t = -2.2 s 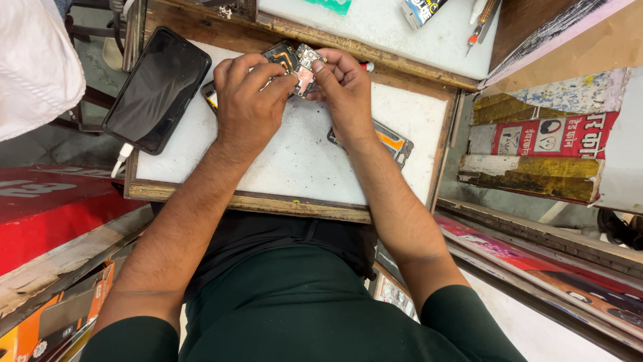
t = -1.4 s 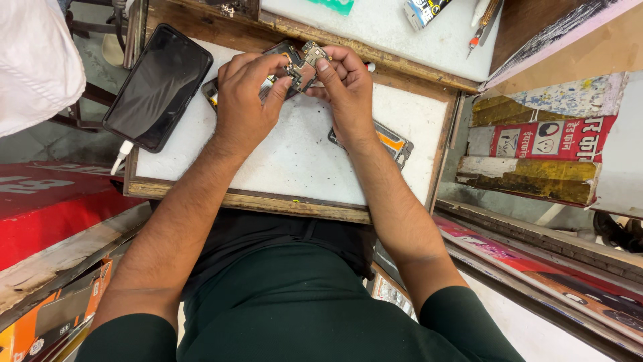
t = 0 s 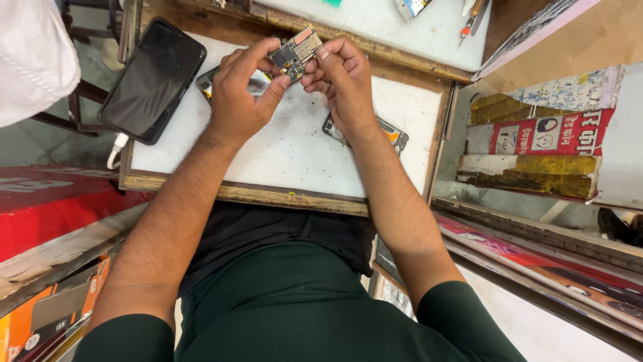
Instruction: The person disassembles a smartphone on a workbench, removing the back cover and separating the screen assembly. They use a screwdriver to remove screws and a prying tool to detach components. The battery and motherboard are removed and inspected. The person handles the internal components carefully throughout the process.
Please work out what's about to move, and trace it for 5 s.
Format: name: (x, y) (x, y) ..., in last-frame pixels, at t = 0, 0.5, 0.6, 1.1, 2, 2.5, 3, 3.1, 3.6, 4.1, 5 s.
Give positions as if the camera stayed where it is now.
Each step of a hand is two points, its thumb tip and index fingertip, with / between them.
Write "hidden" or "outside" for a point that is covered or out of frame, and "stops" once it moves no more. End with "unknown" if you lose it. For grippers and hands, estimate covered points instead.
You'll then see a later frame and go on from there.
small phone motherboard: (296, 53) (284, 53) (281, 52) (285, 57) (315, 41) (303, 48) (294, 57) (295, 57) (293, 51) (295, 53) (294, 57)
left hand: (289, 77)/(277, 41) (287, 77)/(275, 28) (284, 76)/(272, 29) (281, 82)/(268, 42) (312, 67)/(301, 14) (292, 54)/(291, 5) (284, 44)/(293, 17) (286, 45)/(289, 19) (290, 51)/(289, 24) (291, 48)/(290, 20) (288, 57)/(284, 29)
right hand: (321, 46)/(318, 52) (306, 34)/(300, 40) (302, 36)/(297, 39) (305, 57)/(301, 24) (334, 56)/(338, 18) (314, 67)/(321, 52) (316, 56)/(308, 43) (315, 57)/(306, 43) (319, 53)/(311, 35) (321, 54)/(314, 37) (322, 75)/(319, 31)

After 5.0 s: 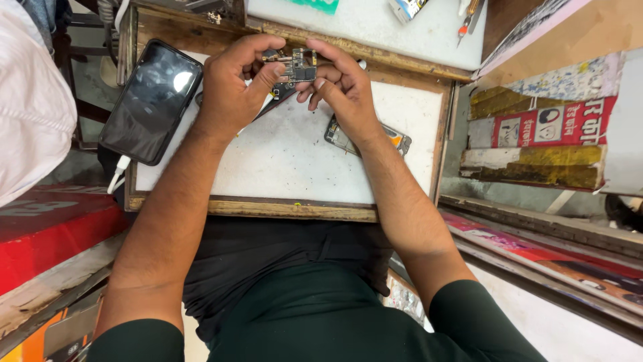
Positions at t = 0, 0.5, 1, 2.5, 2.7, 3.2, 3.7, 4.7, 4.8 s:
small phone motherboard: (291, 66) (302, 61) (302, 66) (304, 76) (303, 75) (298, 70) (296, 67) stops
left hand: (285, 66)/(280, 39) (297, 82)/(285, 31) (296, 84)/(284, 38) (300, 96)/(285, 47) (302, 97)/(285, 48) (298, 95)/(281, 43) (297, 90)/(279, 42) (293, 87)/(277, 40) (293, 86)/(278, 40)
right hand: (320, 81)/(315, 39) (330, 76)/(328, 33) (332, 83)/(330, 42) (334, 92)/(332, 52) (334, 92)/(331, 49) (329, 86)/(327, 42) (326, 82)/(322, 39) (319, 73)/(316, 37) (318, 71)/(314, 36)

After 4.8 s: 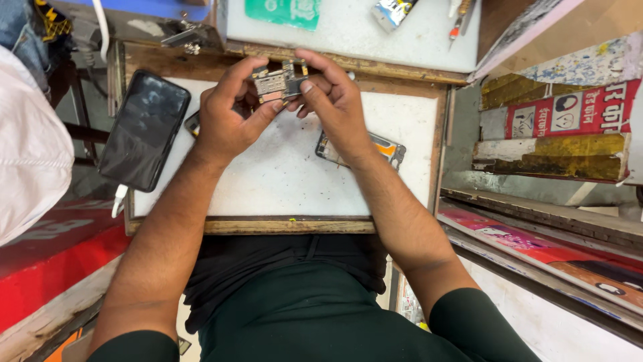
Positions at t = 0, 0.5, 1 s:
left hand: (281, 102)/(261, 58) (279, 103)/(260, 62) (292, 111)/(278, 67)
right hand: (305, 85)/(300, 50) (297, 85)/(293, 49) (312, 73)/(276, 76)

